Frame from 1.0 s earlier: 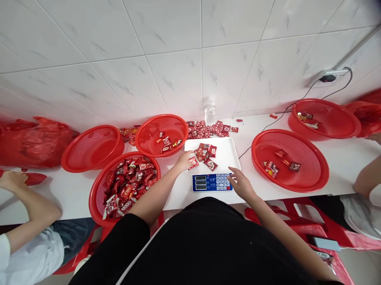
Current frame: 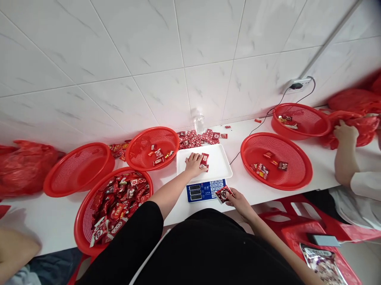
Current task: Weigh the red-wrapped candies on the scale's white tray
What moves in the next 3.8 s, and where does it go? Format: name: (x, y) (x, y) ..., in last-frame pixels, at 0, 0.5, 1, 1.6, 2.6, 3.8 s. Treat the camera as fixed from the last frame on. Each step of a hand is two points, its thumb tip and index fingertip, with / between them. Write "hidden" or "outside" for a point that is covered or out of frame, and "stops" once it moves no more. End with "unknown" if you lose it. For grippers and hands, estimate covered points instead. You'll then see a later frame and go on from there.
bunch of red-wrapped candies: (203, 161) (204, 162) (204, 163) (202, 164) (196, 166) (201, 163)
square red-and-white candy packet: (224, 194) (225, 192) (232, 182) (202, 195) (181, 201) (224, 189)
left hand: (207, 169)/(204, 156) (207, 167)/(203, 156) (201, 156)/(198, 149) (205, 190)/(203, 192) (183, 199)/(184, 196) (210, 175)/(203, 156)
right hand: (225, 194)/(222, 190) (226, 191)/(223, 188) (235, 179)/(231, 177) (213, 182)/(207, 175) (200, 166)/(201, 156) (223, 184)/(221, 184)

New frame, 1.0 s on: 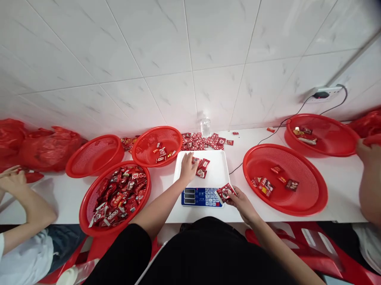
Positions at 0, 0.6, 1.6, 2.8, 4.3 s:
bunch of red-wrapped candies: (201, 167) (198, 168) (193, 169) (199, 167) (174, 172)
square red-and-white candy packet: (226, 192) (193, 200) (172, 201) (215, 198) (224, 197)
left hand: (198, 160)/(196, 152) (195, 196)/(194, 197) (173, 200)/(175, 197) (206, 180)/(202, 160) (168, 162)/(173, 167)
right hand: (228, 190)/(225, 187) (206, 189)/(202, 180) (196, 170)/(200, 160) (214, 193)/(213, 193) (221, 193)/(218, 193)

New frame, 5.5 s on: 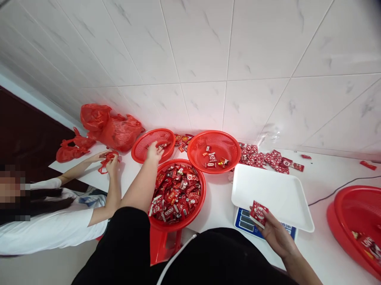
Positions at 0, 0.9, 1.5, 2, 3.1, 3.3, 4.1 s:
square red-and-white candy packet: (258, 213) (264, 186) stops
bunch of red-wrapped candies: hidden hidden hidden hidden (179, 184) (190, 183) (260, 195)
left hand: (162, 144)/(161, 144) (193, 188)/(190, 180) (200, 199)/(190, 185) (186, 193)/(187, 190) (183, 187)/(180, 179) (197, 179)/(193, 174) (251, 186)/(247, 178)
right hand: (262, 209)/(257, 203) (278, 211)/(277, 202) (274, 213)/(270, 206) (275, 219)/(272, 211) (279, 222)/(275, 214) (278, 221)/(274, 214) (283, 221)/(277, 213)

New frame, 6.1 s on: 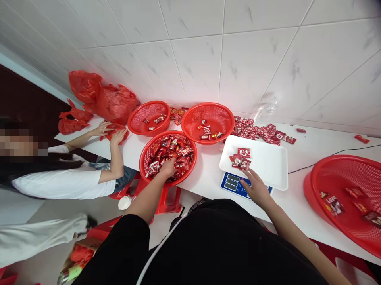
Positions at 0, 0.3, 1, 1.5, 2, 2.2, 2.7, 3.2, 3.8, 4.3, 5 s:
small orange-red candy: hidden hidden hidden (211, 149) (229, 146) (237, 144) (238, 158) (228, 156) (230, 161) stops
small red candy: hidden hidden hidden (215, 149) (229, 144) (238, 142) (233, 148) (228, 154) (228, 156) (239, 189) (231, 180)
left hand: (177, 170)/(176, 161) (169, 163)/(171, 157) (172, 162)/(172, 157) (210, 150)/(212, 148) (237, 150)/(234, 147) (244, 149)/(240, 146) (239, 162)/(244, 161) (230, 160)/(234, 150) (233, 162)/(234, 156) (242, 198)/(245, 191) (238, 185)/(234, 182)
right hand: (243, 180)/(242, 171) (245, 182)/(245, 173) (246, 184)/(245, 174) (250, 183)/(248, 174) (259, 187)/(256, 177) (260, 186)/(257, 177) (257, 186)/(254, 177) (257, 187)/(254, 177) (256, 187)/(252, 178) (240, 191)/(240, 198) (241, 180)/(240, 184)

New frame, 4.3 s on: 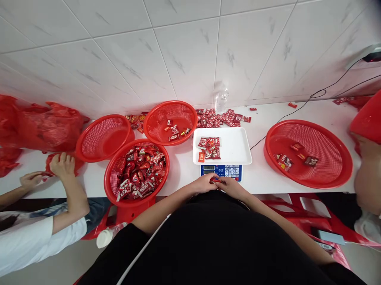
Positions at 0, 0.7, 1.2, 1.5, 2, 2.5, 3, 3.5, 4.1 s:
bunch of red-wrapped candies: (210, 150) (210, 150) (210, 150) (210, 150) (210, 150) (210, 150) (210, 144) (213, 142) (207, 138)
small orange-red candy: (201, 157) (201, 157) (201, 158) (200, 163) (229, 182) (227, 184) (238, 182) (246, 180) (242, 181)
small red candy: (214, 180) (205, 175) (195, 172) (194, 175) (201, 182) (223, 177) (235, 174) (242, 172) (238, 175)
left hand: (219, 188)/(221, 180) (212, 178)/(209, 176) (200, 174)/(197, 173) (200, 176)/(196, 175) (205, 184)/(202, 182) (223, 168)/(221, 158) (219, 156)/(216, 139) (218, 149)/(216, 140) (209, 135)/(206, 132)
right hand: (216, 182)/(218, 188) (214, 172)/(214, 176) (201, 166)/(198, 159) (200, 165)/(199, 164) (228, 174)/(226, 175) (225, 170)/(221, 172) (239, 169)/(234, 169) (245, 167)/(240, 167) (241, 168)/(237, 168)

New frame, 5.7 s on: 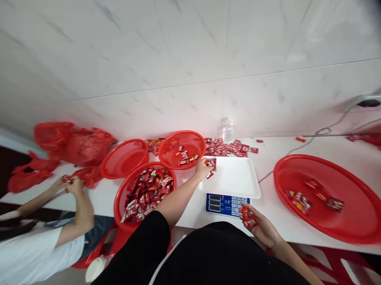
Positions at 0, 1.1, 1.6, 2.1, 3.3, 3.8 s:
bunch of red-wrapped candies: (210, 166) (130, 166) stops
small orange-red candy: (250, 222) (216, 203) (218, 178) stops
small red candy: (246, 213) (214, 198) (216, 184) (217, 172) stops
bunch of red-wrapped candies: hidden hidden hidden (156, 198) (210, 181) (214, 186)
left hand: (212, 168)/(211, 163) (111, 157)/(114, 158) (154, 190)/(152, 185) (166, 206)/(162, 197) (210, 172)/(207, 174) (215, 177)/(212, 179)
right hand: (247, 205)/(242, 204) (214, 192)/(214, 189) (220, 181)/(224, 175) (232, 196)/(231, 189) (241, 194)/(237, 189) (233, 199)/(229, 194)

